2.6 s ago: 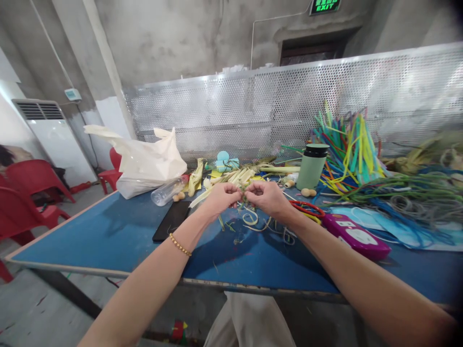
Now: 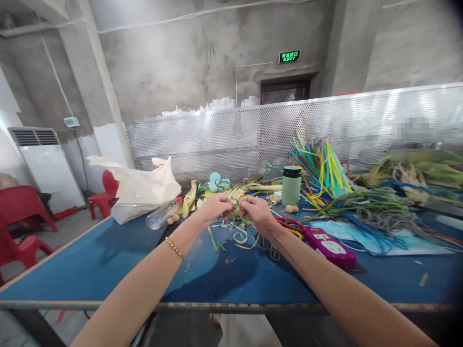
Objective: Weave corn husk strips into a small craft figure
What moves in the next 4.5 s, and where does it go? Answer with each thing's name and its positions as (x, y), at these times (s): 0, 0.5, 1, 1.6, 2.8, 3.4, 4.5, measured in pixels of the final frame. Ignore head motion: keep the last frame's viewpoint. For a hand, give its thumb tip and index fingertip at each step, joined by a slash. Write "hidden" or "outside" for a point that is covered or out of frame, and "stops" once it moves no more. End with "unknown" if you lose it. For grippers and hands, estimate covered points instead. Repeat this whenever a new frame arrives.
small woven corn husk figure: (236, 205) (237, 194) (232, 207) (233, 206) (236, 205) (233, 203) (231, 203)
left hand: (232, 209)/(232, 210) (238, 194)/(234, 201) (229, 205)/(228, 207) (233, 208)/(232, 209) (234, 206)/(231, 206) (236, 200)/(231, 204) (228, 197)/(224, 198)

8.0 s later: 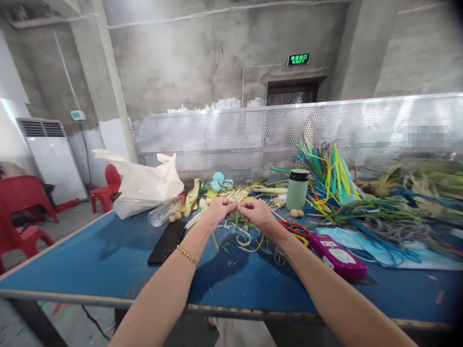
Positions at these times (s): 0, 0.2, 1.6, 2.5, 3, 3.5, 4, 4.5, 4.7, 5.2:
small woven corn husk figure: (237, 206) (238, 207) (227, 201) (225, 203) (218, 198) (214, 198) (221, 200) (219, 198) (215, 197) (222, 200)
scissors with red and yellow handles: (293, 229) (293, 229) (293, 229) (283, 232) (281, 219) (261, 217) (258, 216) (259, 218) (261, 214) (263, 214)
left hand: (240, 206)/(235, 211) (240, 208)/(235, 212) (230, 201)/(226, 204) (230, 196)/(226, 197) (216, 190)/(215, 190) (215, 191)/(211, 192) (224, 194)/(219, 196) (221, 192)/(217, 193) (216, 191)/(213, 191) (224, 196)/(219, 197)
right hand: (238, 209)/(241, 216) (240, 212)/(243, 216) (277, 217)/(278, 219) (288, 236)/(279, 230) (280, 222)/(273, 215) (261, 220)/(250, 212) (256, 219)/(248, 210) (258, 221)/(250, 214) (260, 219)/(252, 211) (261, 218)/(252, 208)

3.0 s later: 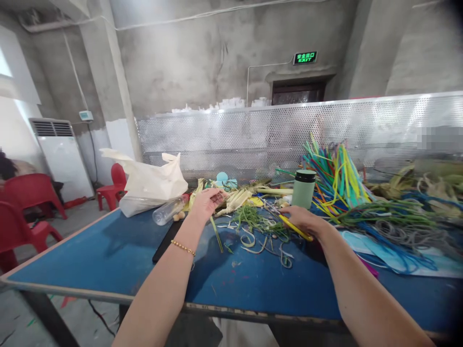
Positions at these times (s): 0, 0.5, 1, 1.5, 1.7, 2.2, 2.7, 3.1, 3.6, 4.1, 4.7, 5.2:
scissors with red and yellow handles: (288, 221) (268, 218) (263, 217) (264, 220) (266, 216) (266, 216) (265, 216) (264, 216) (264, 217) (271, 213) (266, 213) (257, 214)
left hand: (220, 190)/(219, 190) (220, 191)/(215, 191) (228, 194)/(223, 196) (226, 192)/(221, 193) (220, 191)/(218, 191) (229, 196)/(223, 197) (225, 194)/(220, 195) (225, 193)/(223, 194) (229, 196)/(226, 197) (223, 194)/(222, 194) (221, 191)/(216, 191) (224, 189)/(217, 192)
right hand: (285, 224)/(278, 216) (266, 222)/(255, 213) (261, 220)/(253, 210) (263, 222)/(254, 215) (265, 220)/(257, 212) (266, 219)/(256, 208) (267, 219)/(258, 212) (263, 220)/(253, 212) (263, 221)/(252, 212) (269, 219)/(260, 211) (258, 219)/(255, 215) (242, 210)/(248, 219)

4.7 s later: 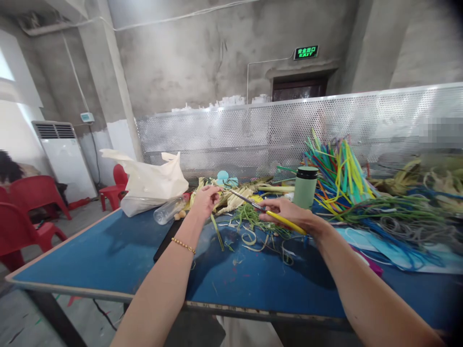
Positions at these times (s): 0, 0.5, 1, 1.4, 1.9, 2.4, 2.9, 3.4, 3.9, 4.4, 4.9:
small woven corn husk figure: (220, 194) (222, 194) (224, 194) (225, 196) (234, 199) (248, 206) (247, 209) (247, 208) (247, 206) stops
scissors with red and yellow handles: (266, 211) (256, 212) (259, 212) (274, 211) (277, 223) (279, 232) stops
left hand: (221, 189)/(216, 190) (224, 187)/(217, 190) (226, 190)/(218, 192) (226, 191)/(222, 192) (239, 199)/(231, 199) (248, 212)/(243, 214) (247, 214)/(242, 215) (246, 217)/(241, 217) (250, 213)/(244, 215) (251, 207)/(245, 209) (245, 200)/(246, 207)
right hand: (259, 217)/(256, 213) (243, 208)/(248, 217) (245, 208)/(256, 215) (269, 210)/(272, 208) (279, 223)/(279, 220) (250, 209)/(249, 212) (251, 215)/(252, 218) (248, 210)/(252, 213) (248, 204)/(253, 210) (248, 195)/(252, 205) (249, 199)/(256, 207)

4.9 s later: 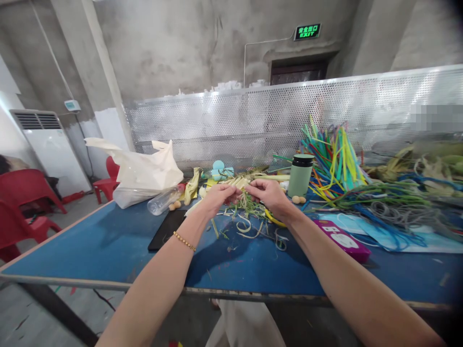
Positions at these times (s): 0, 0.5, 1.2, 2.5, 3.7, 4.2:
left hand: (240, 188)/(240, 195) (245, 199)/(241, 204) (242, 200)/(236, 204) (240, 200)/(238, 202) (240, 203)/(240, 206) (234, 203)/(232, 206)
right hand: (243, 187)/(250, 194) (241, 191)/(249, 197) (244, 201)/(247, 206) (241, 196)/(244, 201) (244, 196)/(251, 201) (243, 197)/(250, 202)

